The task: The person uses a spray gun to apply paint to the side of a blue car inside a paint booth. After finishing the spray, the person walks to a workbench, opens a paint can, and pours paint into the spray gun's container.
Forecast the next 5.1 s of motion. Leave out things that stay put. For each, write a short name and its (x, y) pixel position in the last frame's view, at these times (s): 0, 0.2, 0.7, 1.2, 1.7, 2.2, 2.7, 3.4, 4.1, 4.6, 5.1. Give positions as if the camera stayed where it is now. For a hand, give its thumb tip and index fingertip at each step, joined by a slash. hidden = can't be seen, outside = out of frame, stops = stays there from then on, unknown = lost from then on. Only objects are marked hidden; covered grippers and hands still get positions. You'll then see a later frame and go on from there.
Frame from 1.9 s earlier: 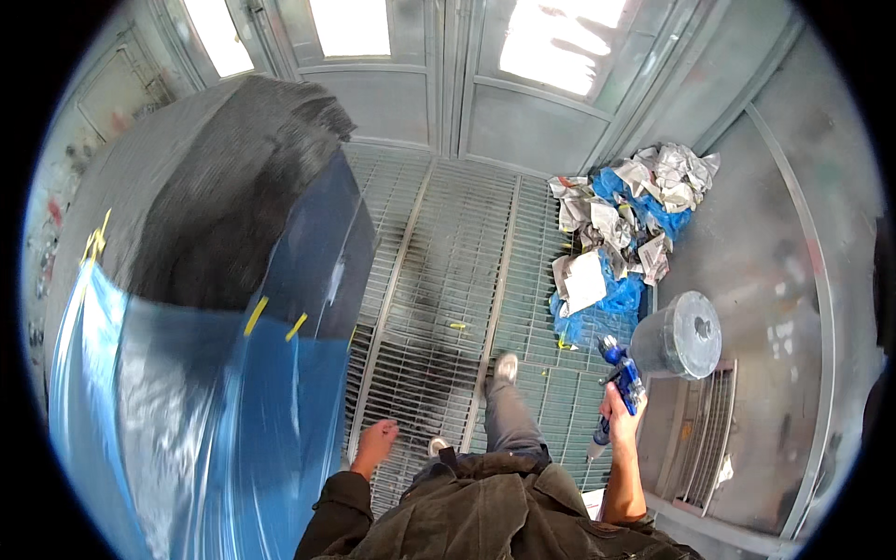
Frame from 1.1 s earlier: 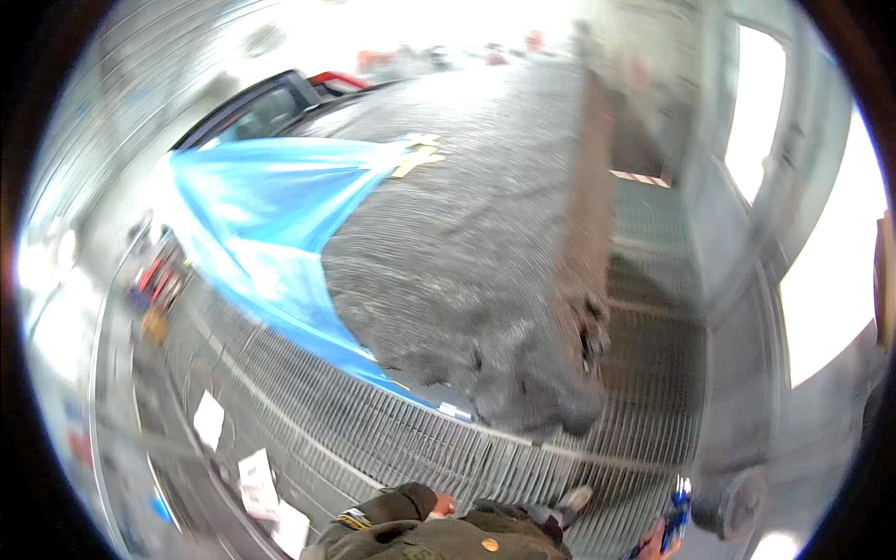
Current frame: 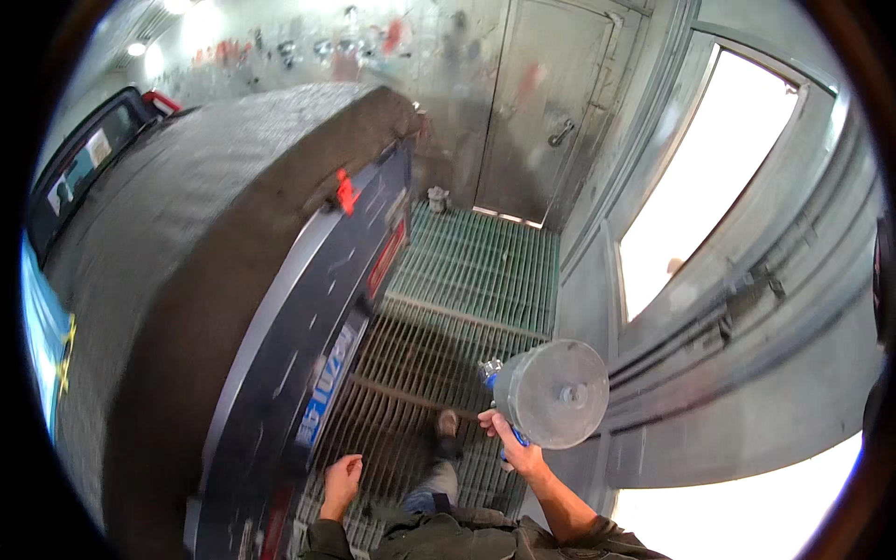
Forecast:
blue spray gun with gray cup: (521, 399) (532, 313) (498, 196) (468, 170) (482, 148) (521, 141) (578, 146) (580, 139) (580, 146) (590, 141) (580, 142)
round gray spray cup lid: (560, 393) (564, 308) (486, 211) (465, 162) (484, 146) (529, 143) (593, 148) (594, 134) (595, 144) (610, 129) (602, 138)
left hand: (360, 463)/(359, 457) (425, 373)/(421, 361) (504, 221)/(499, 211) (478, 183)/(476, 183) (486, 151)/(480, 150) (517, 141)/(517, 140) (567, 145)/(567, 144) (567, 143)/(569, 142) (568, 149)/(568, 146) (573, 147)/(572, 147) (581, 144)/(578, 141)
right hand: (497, 418)/(489, 413) (505, 332)/(498, 318) (509, 194)/(518, 171) (586, 124)/(583, 126) (601, 118)/(597, 124) (601, 118)/(597, 122) (599, 117)/(595, 122) (601, 112)/(597, 117) (606, 115)/(602, 119) (584, 142)/(576, 149) (576, 134)/(571, 135)

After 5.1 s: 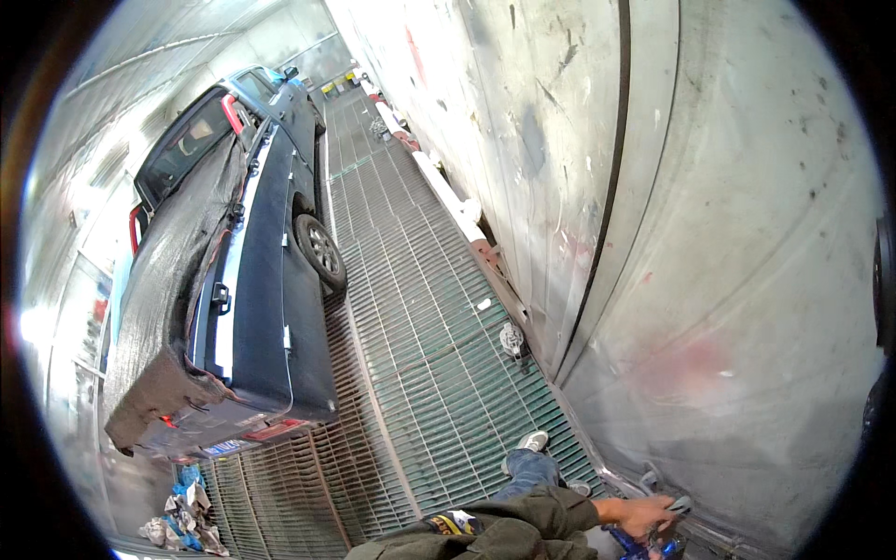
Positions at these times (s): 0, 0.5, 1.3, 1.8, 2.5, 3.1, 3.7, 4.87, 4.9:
blue spray gun with gray cup: (637, 546) (612, 554) (631, 468) (703, 345) (692, 156) (626, 83) (573, 55) (509, 40) (507, 40)
round gray spray cup lid: outside outside (633, 487) (713, 346) (687, 150) (621, 66) (569, 42) (502, 26) (500, 25)
gray metal booth door: (728, 301) (695, 228) (592, 156) (576, 137) hidden hidden hidden hidden hidden
left hand: (653, 534)/(662, 522) (728, 412)/(728, 414) (654, 224)/(659, 225) (676, 241)/(673, 231) (690, 136)/(689, 124) (626, 70)/(625, 64) (572, 44)/(572, 41) (504, 27)/(504, 25) (503, 27)/(502, 24)
right hand: (672, 516)/(664, 506) (667, 520)/(664, 510) (641, 469)/(640, 463) (701, 339)/(699, 333) (684, 175)/(678, 174) (631, 100)/(625, 97) (578, 68)/(574, 67) (514, 42)/(511, 39) (513, 41)/(510, 38)

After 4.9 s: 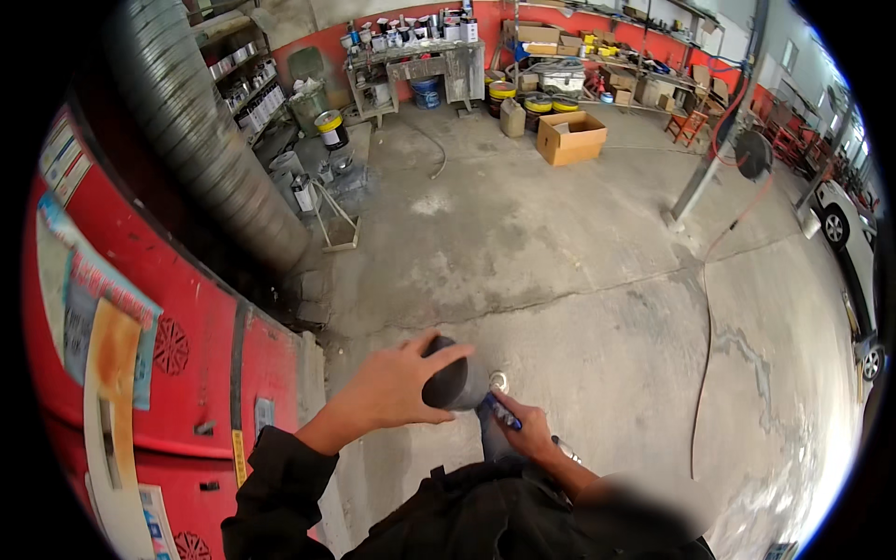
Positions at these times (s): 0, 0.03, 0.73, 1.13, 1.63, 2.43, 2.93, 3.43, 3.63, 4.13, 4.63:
blue spray gun with gray cup: (479, 393) (480, 368) (455, 151) (463, 103) (452, 54) (429, 22) (425, 26) (423, 25) (422, 23) (418, 15) (408, 12)
round gray spray cup lid: (442, 372) (444, 338) (399, 108) (394, 88) (371, 76) (365, 55) (355, 54) stops
left hand: (448, 418)/(468, 357) (453, 383)/(465, 318) (377, 96)/(402, 107) (377, 83)/(399, 87) (357, 75)/(372, 76) (354, 54)/(365, 55) (345, 53)/(353, 56) stops
right hand: (498, 419)/(497, 389) (501, 395)/(498, 363) (459, 160)/(457, 151) (459, 110)/(461, 109) (452, 62)/(454, 59) (429, 29)/(434, 26) (429, 31)/(431, 27) (427, 28)/(428, 24) (427, 26)/(427, 22) (425, 15)/(421, 14) (418, 10)/(411, 10)

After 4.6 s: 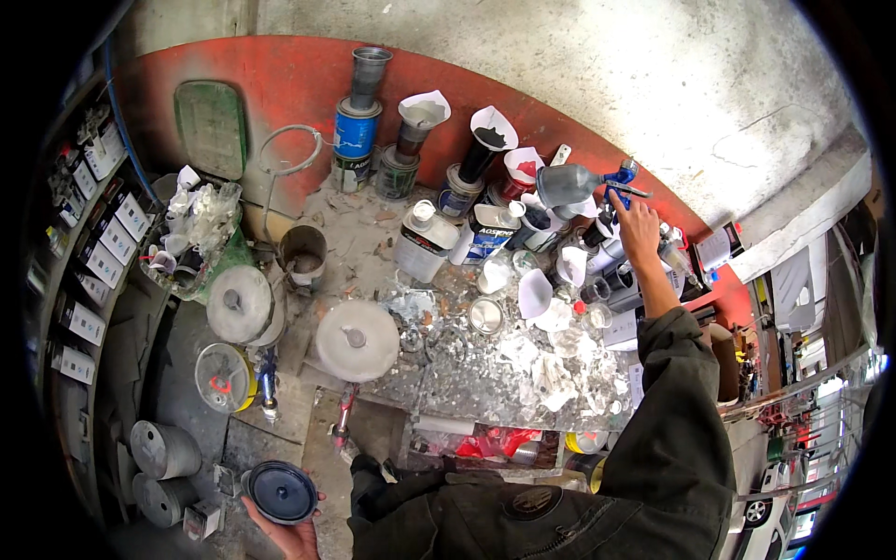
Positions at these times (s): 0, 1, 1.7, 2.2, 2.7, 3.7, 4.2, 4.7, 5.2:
blue spray gun with gray cup: (596, 185) (610, 197) (639, 241) (283, 493) (292, 535) (414, 553) (419, 355) (406, 324) (431, 361)
round gray spray cup lid: (281, 491) (343, 534) outside outside outside outside (444, 317) (426, 288) (469, 323)
left hand: (239, 498)/(272, 471) (277, 533)/(304, 502) outside outside outside outside/(399, 546) (367, 531)/(343, 494) (346, 559)/(325, 530) (395, 528)/(385, 508)
right hand: (631, 215)/(614, 191) (632, 236)/(626, 211) (605, 299)/(594, 314) (317, 523)/(327, 523) (317, 534)/(299, 520) (428, 542)/(417, 526) (410, 402)/(425, 378) (368, 370)/(401, 357) (564, 482)/(562, 478)

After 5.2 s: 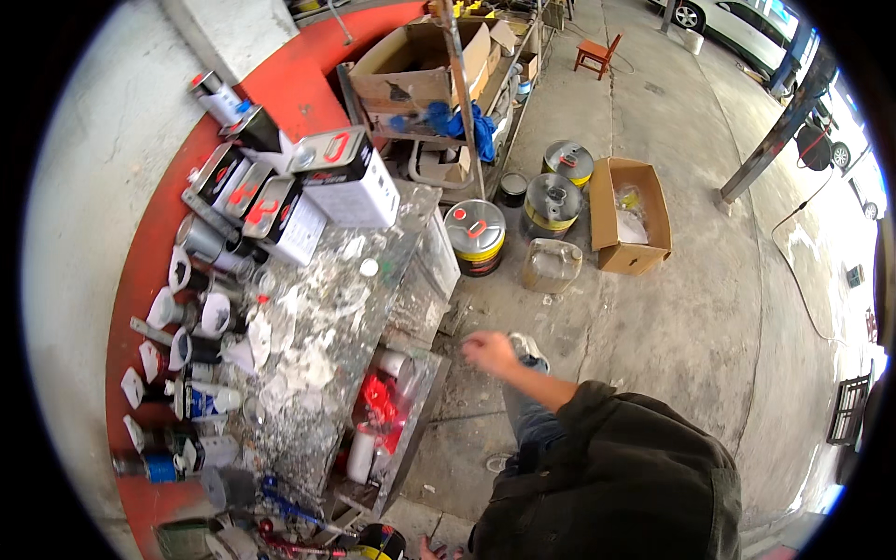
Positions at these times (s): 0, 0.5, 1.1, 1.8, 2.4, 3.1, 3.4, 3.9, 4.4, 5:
black and yellow drum with silver top: (476, 235) (476, 235) (479, 237) (510, 300) (493, 429) (449, 505) (449, 514) stops
small red drum cap: (459, 214) (459, 214) (462, 217) (489, 301) (513, 435) (469, 505) (467, 511) (467, 507) (466, 502) (468, 511)
left hand: (441, 545)/(429, 537) (492, 421)/(488, 432) (518, 393)/(516, 406) (614, 409)/(608, 411) (665, 403)/(661, 403) (616, 426)/(616, 418) (612, 468)/(614, 461) (618, 480)/(618, 475) stops
right hand: (465, 351)/(464, 347) (498, 250)/(497, 254) (491, 231)/(487, 235) (507, 278)/(508, 284) (486, 430)/(489, 423) (445, 514)/(445, 504) (444, 511)/(443, 512) (464, 506)/(463, 515) (465, 502)/(468, 507) (466, 510)/(469, 515)

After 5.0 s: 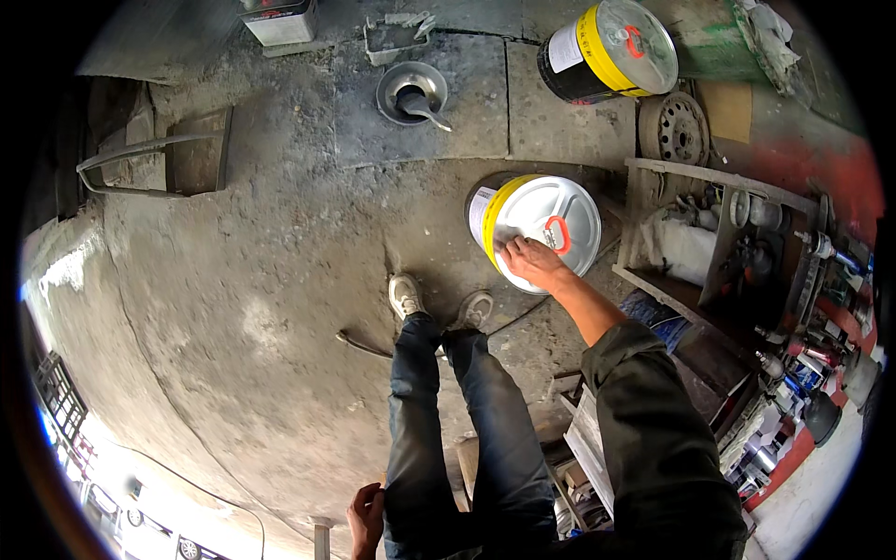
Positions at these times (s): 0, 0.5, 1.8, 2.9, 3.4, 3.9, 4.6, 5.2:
left hand: (378, 495)/(377, 487) (387, 452)/(386, 445) (475, 313)/(481, 313) (484, 280)/(493, 286) (423, 316)/(431, 322) (439, 321)/(447, 326) (423, 321)/(429, 325) (428, 321)/(434, 325)
right hand: (515, 259)/(504, 244) (512, 254)/(512, 245) (512, 258)/(520, 270) (501, 300)/(492, 286) (520, 270)/(527, 261) (522, 275)/(523, 265) (518, 266)/(524, 264) (514, 281)/(521, 284)

